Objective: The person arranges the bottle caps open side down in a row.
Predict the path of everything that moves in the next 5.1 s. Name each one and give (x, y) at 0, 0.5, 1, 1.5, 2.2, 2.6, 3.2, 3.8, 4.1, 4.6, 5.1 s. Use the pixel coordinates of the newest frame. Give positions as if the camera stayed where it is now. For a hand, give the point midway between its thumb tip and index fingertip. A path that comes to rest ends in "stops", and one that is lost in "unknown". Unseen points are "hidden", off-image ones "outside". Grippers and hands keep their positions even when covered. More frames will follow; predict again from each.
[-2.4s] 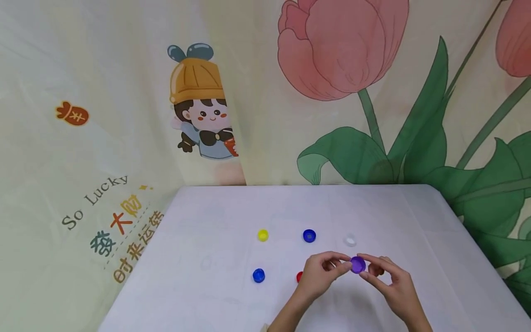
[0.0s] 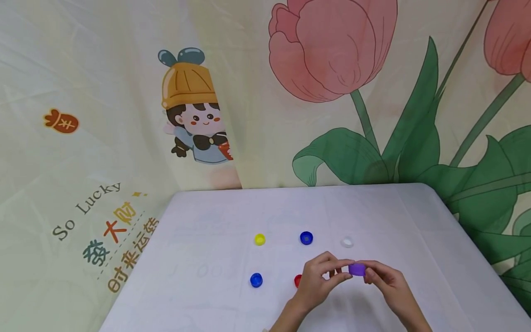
purple bottle cap: (357, 269) (357, 271) (356, 271) (360, 272) (358, 282) stops
left hand: (336, 266) (336, 267) (336, 268) (342, 269) (340, 279) (340, 280) (315, 263) (284, 271) (284, 277) stops
right hand: (344, 262) (344, 264) (344, 266) (347, 268) (345, 279) (345, 280) (336, 266) (293, 271) (289, 279) stops

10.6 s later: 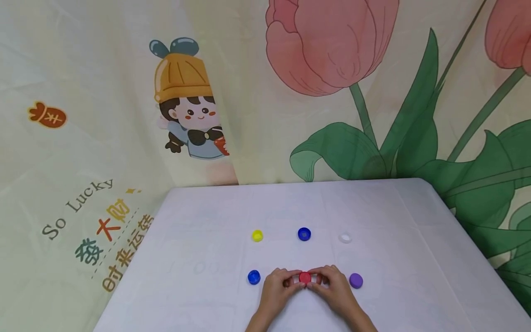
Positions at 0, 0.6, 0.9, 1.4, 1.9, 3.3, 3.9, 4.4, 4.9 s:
lighter blue bottle cap: (254, 277) (254, 277) (254, 277) (254, 277) (254, 277) (258, 271) (294, 250) (307, 250) (308, 252)
left hand: (289, 274) (288, 275) (284, 270) (241, 256) (235, 270) (243, 269) (276, 251) (287, 245) (289, 250)
right hand: (293, 275) (293, 276) (294, 275) (275, 267) (250, 270) (248, 269) (284, 249) (295, 249) (296, 251)

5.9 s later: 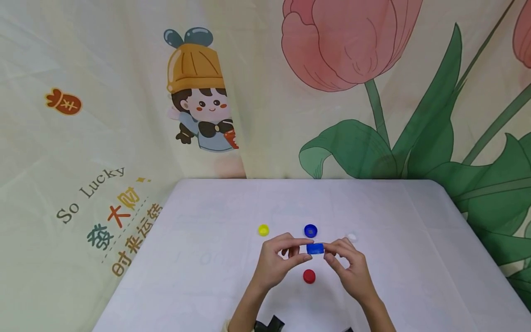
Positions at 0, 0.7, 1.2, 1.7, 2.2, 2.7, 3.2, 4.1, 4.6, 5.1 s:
lighter blue bottle cap: (315, 249) (318, 254) (315, 250) (310, 250) (280, 243) (262, 259) (260, 266) (261, 271) stops
left hand: (296, 246) (299, 251) (295, 248) (291, 248) (264, 242) (247, 257) (246, 264) (238, 238) (246, 224) (248, 230)
right hand: (307, 248) (306, 249) (304, 248) (298, 248) (271, 242) (252, 257) (251, 264) (257, 232) (255, 222) (252, 230)

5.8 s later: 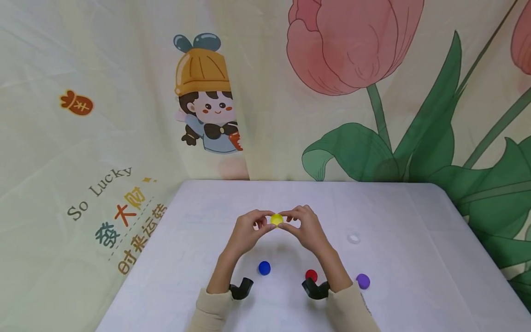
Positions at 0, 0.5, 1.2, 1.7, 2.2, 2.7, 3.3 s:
yellow bottle cap: (276, 219) (294, 234) (301, 239) (301, 243) (303, 242) (303, 238) (307, 243)
left hand: (262, 219) (278, 234) (280, 233) (283, 241) (284, 240) (286, 237) (289, 241)
right hand: (266, 219) (284, 234) (291, 239) (290, 242) (292, 242) stops

